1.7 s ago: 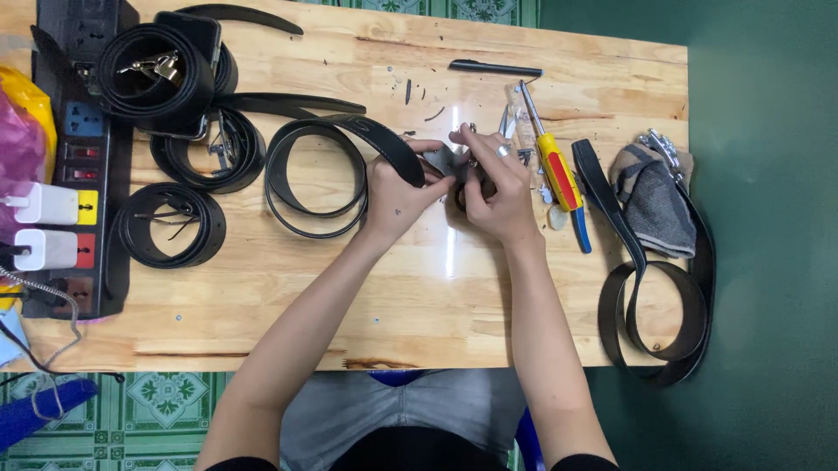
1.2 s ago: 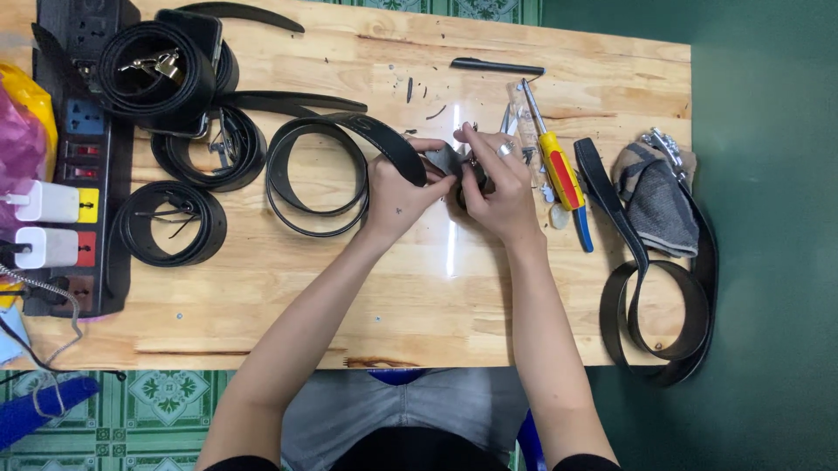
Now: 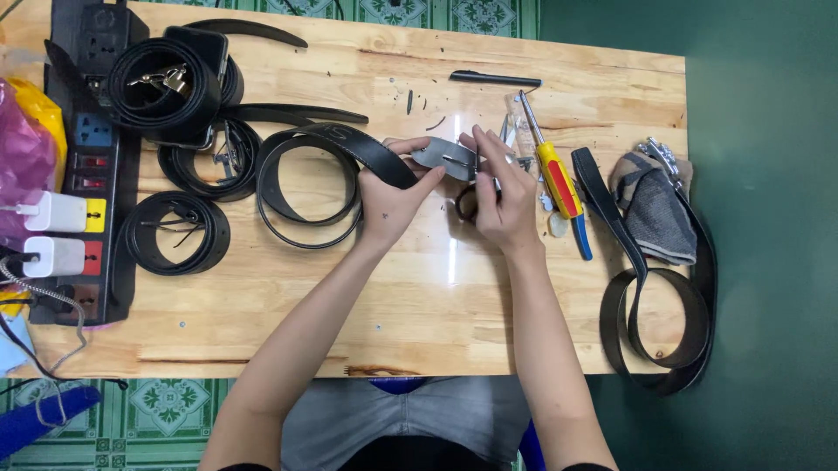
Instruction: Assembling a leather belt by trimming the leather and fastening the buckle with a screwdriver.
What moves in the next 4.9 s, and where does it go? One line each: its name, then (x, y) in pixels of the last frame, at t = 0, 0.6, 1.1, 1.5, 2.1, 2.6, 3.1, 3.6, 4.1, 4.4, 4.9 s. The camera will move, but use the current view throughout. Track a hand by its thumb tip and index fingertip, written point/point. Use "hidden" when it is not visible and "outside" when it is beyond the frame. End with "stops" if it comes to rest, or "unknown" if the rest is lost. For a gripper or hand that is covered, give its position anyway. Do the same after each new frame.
metal belt buckle: (477, 162) (469, 160) (463, 169) (454, 168) (454, 161) (456, 162) (455, 157) (453, 158) (458, 158) (451, 163) (439, 173)
left hand: (441, 167)/(426, 138) (434, 167)/(420, 139) (436, 170)/(424, 149) (433, 171)/(423, 147) (434, 169)/(424, 145) (435, 170)/(429, 148) (436, 169)/(421, 149) (436, 169)/(416, 148) (437, 171)/(422, 147) (422, 159)/(422, 143) (439, 157)/(434, 145)
right hand: (483, 172)/(473, 128) (474, 166)/(459, 147) (462, 168)/(456, 158) (452, 166)/(451, 153) (453, 176)/(448, 146) (445, 178)/(446, 146) (447, 175)/(445, 147) (447, 173)/(466, 127) (442, 178)/(449, 165) (438, 182)/(449, 161) (453, 169)/(461, 148)

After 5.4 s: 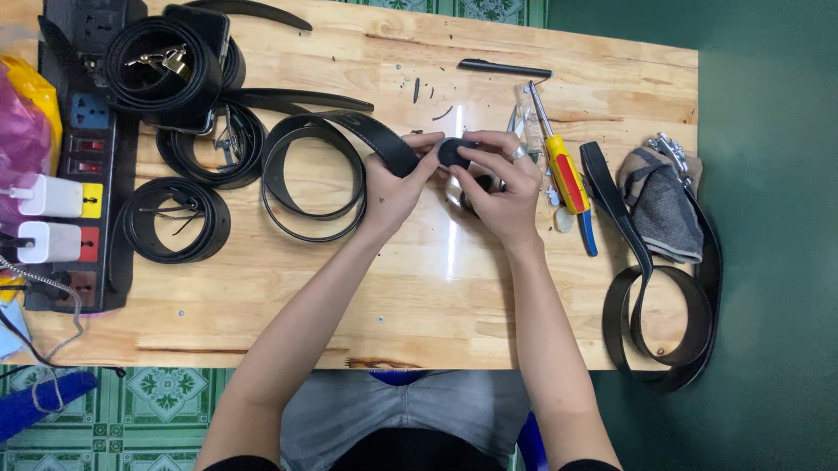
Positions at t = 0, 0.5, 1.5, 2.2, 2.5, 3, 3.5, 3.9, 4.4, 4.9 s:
black leather belt strap: (350, 130) (349, 129) (356, 127) (355, 130) (357, 126) (357, 131) (350, 118) (354, 116) (356, 115) (362, 113)
metal belt buckle: (451, 169) (455, 175) hidden hidden hidden hidden (455, 165) (459, 163) (464, 161) (470, 158)
left hand: (445, 148)/(443, 134) (444, 149)/(438, 134) (445, 159)/(433, 110) (448, 154)/(449, 137) (449, 155)/(450, 136) (453, 163)/(456, 149) (428, 137)/(432, 123) (439, 145)/(440, 129) (445, 147)/(447, 130) (439, 140)/(433, 128)
right hand: (450, 161)/(458, 148) (446, 181)/(468, 148) (466, 151)/(470, 147) (467, 154)/(467, 156) (463, 157)/(459, 163) (475, 160)/(461, 163) (486, 188)/(470, 154) (465, 156)/(465, 145) (458, 154)/(465, 145) (456, 162)/(455, 156)

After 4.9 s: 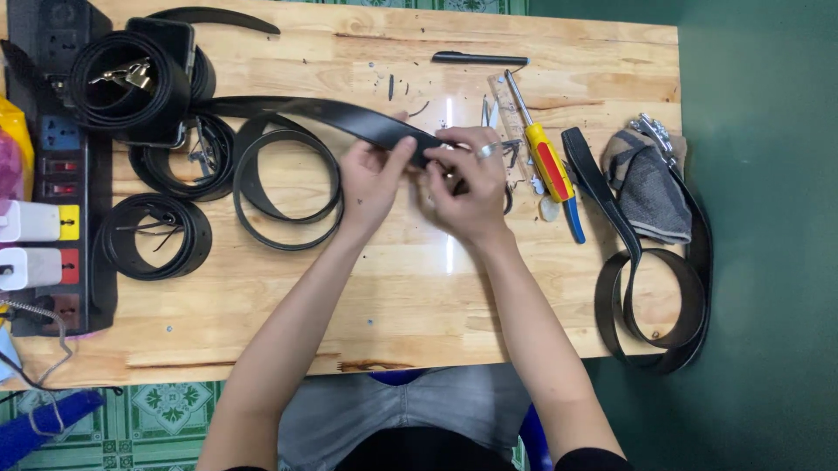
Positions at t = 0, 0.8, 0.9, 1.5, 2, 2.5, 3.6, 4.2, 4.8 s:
black leather belt strap: (331, 115) (340, 112) (336, 116) (308, 117) (310, 116) (327, 115) (322, 107) stops
metal belt buckle: (443, 154) (433, 168) (432, 169) (425, 179) (426, 173) (443, 155) (429, 152) stops
yellow and red screwdriver: (542, 150) (542, 150) (542, 150) (542, 150) (542, 150) (542, 150) (542, 150) (542, 150) (517, 113)
left hand: (414, 138)/(407, 126) (404, 136)/(384, 116) (416, 144)/(399, 126) (417, 149)/(397, 123) (406, 140)/(393, 120) (409, 141)/(387, 120) (402, 134)/(384, 118) stops
right hand: (429, 159)/(427, 153) (408, 178)/(409, 177) (418, 173)/(416, 173) (404, 167)/(412, 152) (400, 163)/(415, 148) (421, 159)/(426, 148) (494, 162)/(496, 161) (448, 129)/(445, 124) (514, 124)/(523, 104)

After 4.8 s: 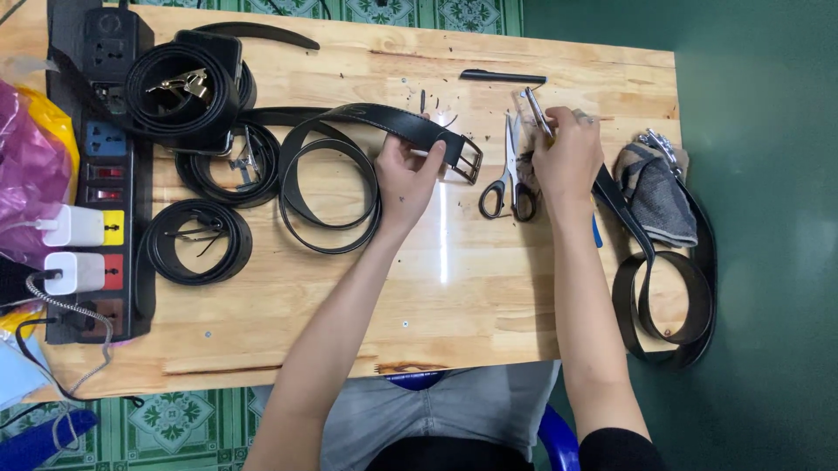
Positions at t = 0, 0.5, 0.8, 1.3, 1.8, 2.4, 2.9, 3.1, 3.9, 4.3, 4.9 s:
black leather belt strap: (367, 116) (366, 117) (366, 118) (370, 120) (369, 121) (378, 121) stops
metal belt buckle: (466, 160) (468, 159) (469, 159) (474, 162) (476, 163) (475, 164) (483, 169) (482, 169) (481, 160) stops
yellow and red screwdriver: (545, 126) (597, 194) (591, 197) (592, 193) (590, 197) (574, 186) stops
clear plastic ruler: (528, 120) (528, 120) (528, 120) (534, 111) (538, 111) (556, 126) stops
left hand: (441, 142)/(427, 132) (444, 143)/(429, 131) (443, 144)/(429, 133) (446, 145)/(429, 130) (443, 147)/(407, 144) (458, 156)/(461, 134) (471, 161)/(470, 147) (469, 162)/(469, 149) (455, 159)/(460, 137) (449, 158)/(462, 145) (459, 162)/(462, 148)
right hand: (540, 136)/(549, 117) (525, 138)/(515, 123) (513, 144)/(503, 140) (504, 145)/(502, 143) (516, 134)/(508, 132) (489, 156)/(479, 156) stops

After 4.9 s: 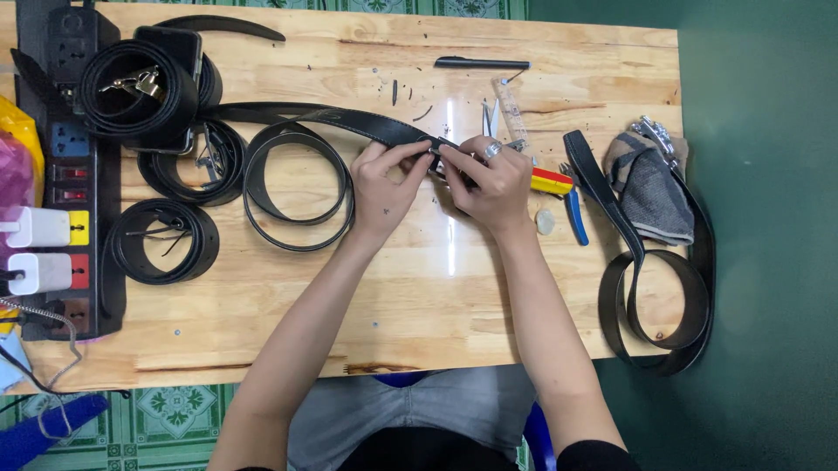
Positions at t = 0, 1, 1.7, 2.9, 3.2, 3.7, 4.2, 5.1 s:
black leather belt strap: (338, 119) (340, 120) (341, 134) stops
yellow and red screwdriver: (543, 179) (545, 180) (544, 187) (538, 190) (530, 199) stops
left hand: (424, 157)/(426, 142) (420, 158)/(421, 139) (424, 159)/(425, 141) (419, 160)/(426, 147) (409, 152)/(418, 140) stops
right hand: (448, 152)/(442, 157) (447, 154)/(443, 159) (448, 158)/(441, 159) (440, 161)/(435, 163) (448, 157)/(435, 162) (429, 159)/(429, 156) stops

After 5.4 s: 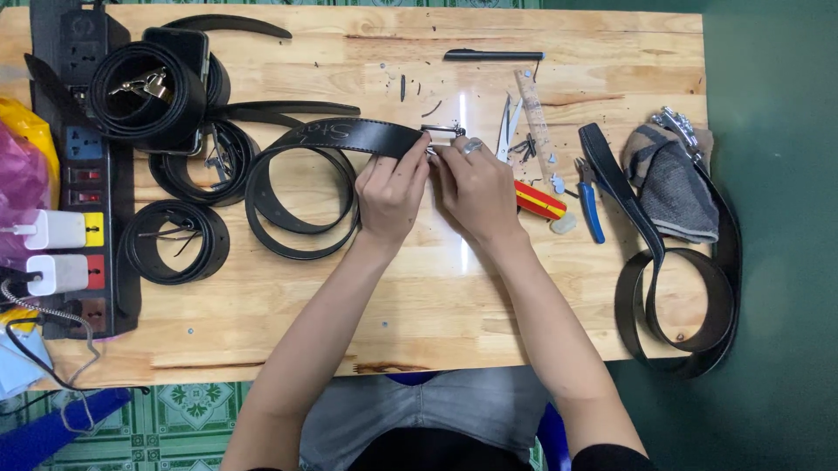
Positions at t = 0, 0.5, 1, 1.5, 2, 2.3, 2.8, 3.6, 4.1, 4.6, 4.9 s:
black leather belt strap: (343, 135) (344, 135) (344, 136) (344, 134) (345, 136) (345, 136) (345, 131) (335, 125) (330, 111) stops
yellow and red screwdriver: (530, 198) (534, 201) (537, 196) (536, 205) (535, 203) (536, 205) (535, 202) (525, 125) (536, 155) (549, 188) (524, 205)
right hand: (439, 154)/(439, 156) (441, 154)/(444, 159) (442, 156)/(449, 161) (445, 158)/(450, 157) (438, 153)/(447, 162) (443, 159)/(450, 159) (442, 155)/(452, 163) (450, 133)/(488, 123) (538, 140)/(519, 129) (657, 147)/(646, 127) (555, 136)/(544, 129)

